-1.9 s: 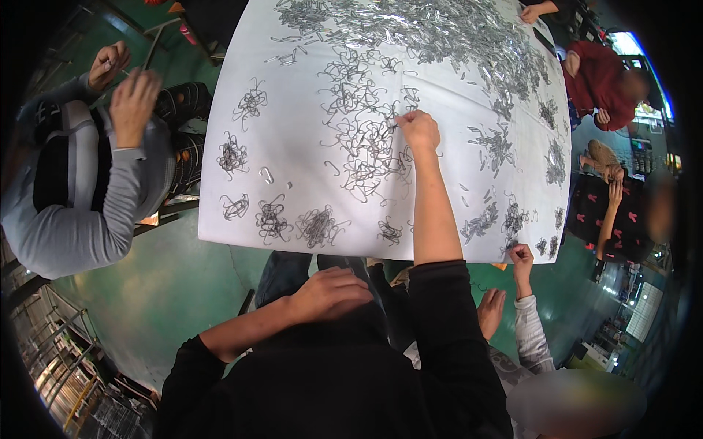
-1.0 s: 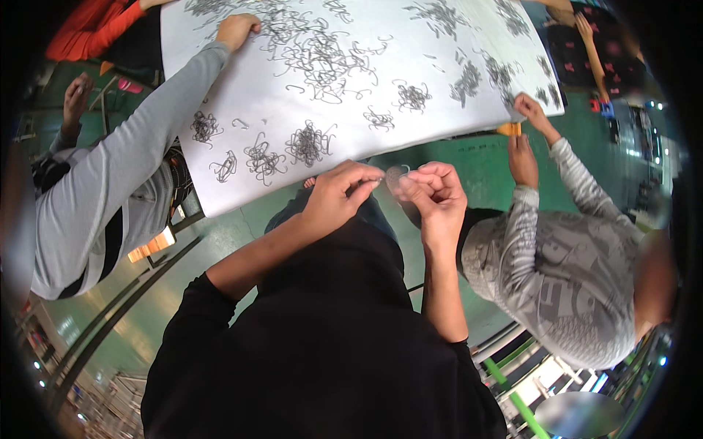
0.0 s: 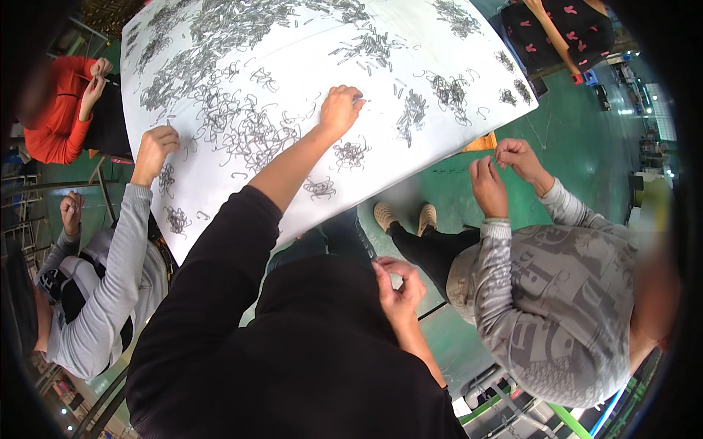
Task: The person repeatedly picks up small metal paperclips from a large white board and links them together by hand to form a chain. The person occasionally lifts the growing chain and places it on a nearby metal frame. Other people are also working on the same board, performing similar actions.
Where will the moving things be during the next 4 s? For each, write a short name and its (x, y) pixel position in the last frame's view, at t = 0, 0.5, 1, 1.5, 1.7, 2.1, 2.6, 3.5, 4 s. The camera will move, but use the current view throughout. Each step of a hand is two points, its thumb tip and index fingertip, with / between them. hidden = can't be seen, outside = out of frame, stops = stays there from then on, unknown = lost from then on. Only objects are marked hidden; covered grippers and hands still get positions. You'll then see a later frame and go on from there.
chain of metal clips and hooks: (371, 259) (364, 246) (333, 256) (325, 258) (317, 255) hidden hidden (352, 242) (373, 236)
left hand: (361, 104)/(359, 98) (363, 171)/(361, 168) (328, 249)/(329, 242) (317, 261)/(316, 253) (315, 261)/(312, 254) (320, 262)/(318, 254) (322, 258)/(317, 251) (341, 246)/(347, 236) (372, 115)/(371, 107)
right hand: (377, 264)/(389, 269) (371, 249)/(383, 252) (336, 259)/(346, 261) (326, 262)/(334, 261) (338, 228)/(344, 222) (259, 120)/(260, 118) (272, 113)/(263, 109) (360, 241)/(361, 241) (376, 252)/(379, 249)

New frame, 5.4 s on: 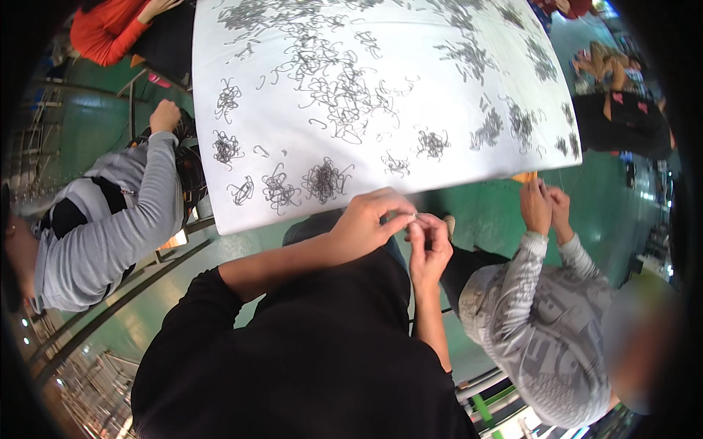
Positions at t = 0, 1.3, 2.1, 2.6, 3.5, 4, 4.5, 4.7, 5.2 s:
chain of metal clips and hooks: (414, 218) (390, 233) (408, 219) (433, 225) (435, 211) (419, 219) (405, 216) (400, 208) (383, 217)
curved wire hook: hidden (329, 79) (430, 194) (442, 220) hidden hidden hidden hidden hidden
left hand: (406, 218)/(409, 212) (388, 235)/(388, 228) (394, 224)/(400, 214) (421, 226)/(431, 205) (419, 60)/(421, 58) (418, 186)/(419, 183) (397, 214)/(403, 208) (387, 215)/(391, 207) (378, 222)/(378, 214)
right hand: (414, 221)/(420, 217) (335, 79)/(337, 75) (428, 204)/(443, 198) (444, 231)/(456, 234) (439, 237)/(447, 242) (425, 226)/(436, 234) (401, 220)/(410, 224) (407, 205)/(412, 204) (320, 85)/(323, 84)

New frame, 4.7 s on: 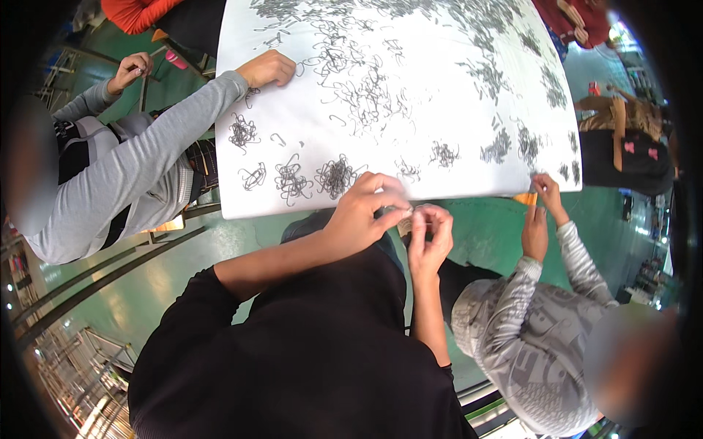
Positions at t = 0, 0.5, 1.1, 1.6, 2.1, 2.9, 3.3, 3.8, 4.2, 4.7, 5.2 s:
chain of metal clips and hooks: (412, 210) (395, 216) (384, 229) (409, 223) (434, 224) (426, 219) (416, 224) (401, 223) (399, 220) (403, 225) (408, 231)
curved wire hook: hidden (339, 87) (391, 110) (424, 220) hidden hidden hidden hidden hidden hidden hidden
curved wire hook: hidden hidden hidden hidden hidden hidden hidden hidden hidden (380, 63) (434, 126)
left hand: (399, 215)/(404, 208) (390, 221)/(391, 212) (389, 218)/(388, 212) (400, 224)/(404, 217) (420, 213)/(426, 205) (459, 107)/(462, 103) (427, 208)/(426, 204) (395, 220)/(398, 214) (392, 223)/(396, 214) (404, 222)/(406, 212) (404, 229)/(407, 222)
right hand: (417, 208)/(422, 208) (342, 85)/(345, 84) (390, 112)/(395, 107) (426, 224)/(441, 221) (441, 233)/(452, 241) (427, 244)/(436, 250) (420, 233)/(429, 238) (398, 229)/(408, 232) (421, 145)/(422, 144) (382, 65)/(385, 65) (435, 128)/(447, 121)

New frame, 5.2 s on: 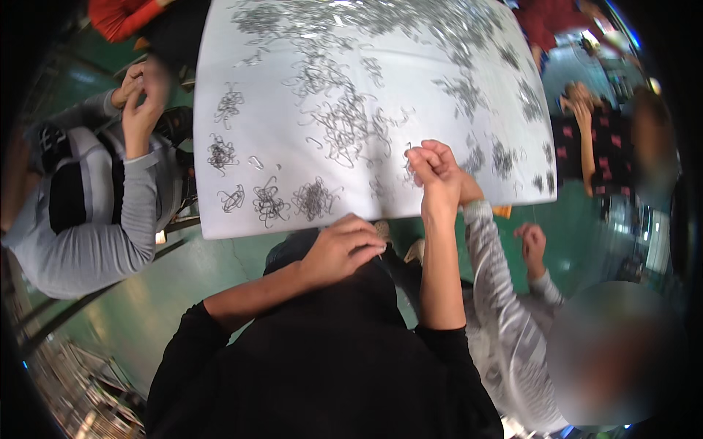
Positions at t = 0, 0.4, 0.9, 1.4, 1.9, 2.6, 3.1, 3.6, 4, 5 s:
chain of metal clips and hooks: (382, 254) (399, 281) (416, 352) (427, 432) outside outside outside hidden hidden hidden
curved wire hook: (409, 150) (415, 284) hidden hidden hidden hidden hidden hidden hidden hidden
left hand: (378, 252)/(382, 245) (390, 281)/(396, 275) (407, 344)/(415, 344) outside outside (407, 424)/(430, 432) (400, 382)/(425, 382) (381, 364)/(399, 359) (359, 305)/(372, 294) (326, 203)/(328, 184)
right hand: (409, 152)/(422, 144) (419, 290)/(435, 287) (425, 359)/(431, 365) outside outside outside outside unknown

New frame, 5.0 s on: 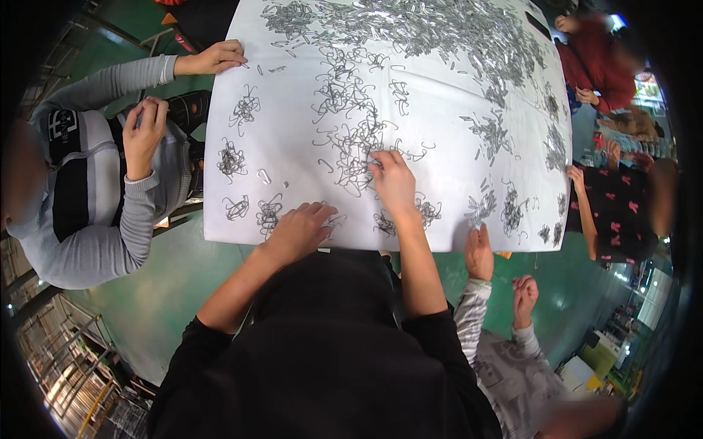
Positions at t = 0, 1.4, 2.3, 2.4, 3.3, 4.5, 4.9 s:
short chain of metal clips and hooks: hidden (389, 148) (451, 184) (449, 186) (451, 203) (450, 201) (440, 198)
left hand: (327, 229)/(333, 211) (316, 229)/(320, 211) (490, 145)/(498, 135) (492, 151)/(500, 141) (426, 121)/(427, 115) (421, 149)/(422, 145) (416, 135)/(423, 132)
right hand: (371, 167)/(372, 159) (391, 143)/(391, 146) (456, 183)/(452, 183) (455, 186)/(451, 186) (452, 201)/(449, 200) (459, 202)/(455, 201) (449, 194)/(444, 195)

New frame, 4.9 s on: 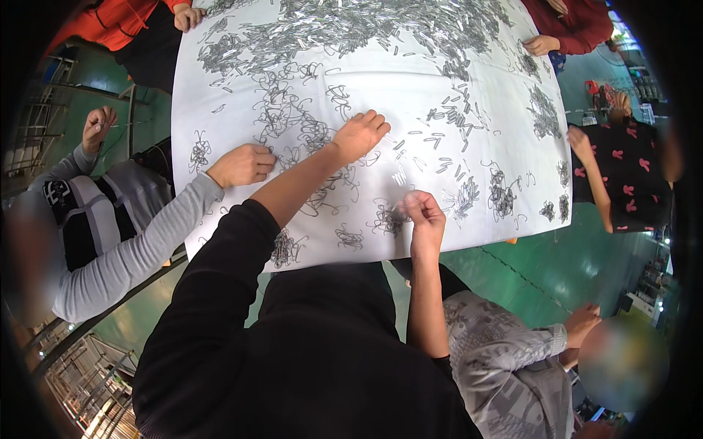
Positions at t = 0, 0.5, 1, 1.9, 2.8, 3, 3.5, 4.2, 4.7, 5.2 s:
short chain of metal clips and hooks: (402, 201) (383, 215) (383, 206) (302, 161) (328, 189) (346, 202) (375, 198) (412, 188) (383, 209) (360, 218)
curved wire hook: hidden hidden hidden (351, 116) (355, 176) (359, 197) hidden hidden hidden hidden
small metal paperclip: hidden hidden hidden hidden hidden hidden hidden hidden (389, 130) (359, 159)
left hand: (374, 135)/(380, 130) (384, 131)/(388, 126) (385, 139)/(385, 136) (298, 168)/(296, 163) (323, 197)/(323, 186) (338, 208)/(340, 194) (366, 201)/(368, 178) (373, 144)/(374, 130) (371, 141)/(377, 132) (356, 167)/(357, 157)
right hand: (410, 194)/(406, 196) (393, 207)/(391, 208) (386, 208)/(386, 207) (355, 115)/(357, 114) (359, 179)/(370, 169) (360, 203)/(378, 192) (386, 201)/(405, 201) (417, 194)/(437, 200) (387, 214)/(404, 217) (363, 223)/(379, 225)

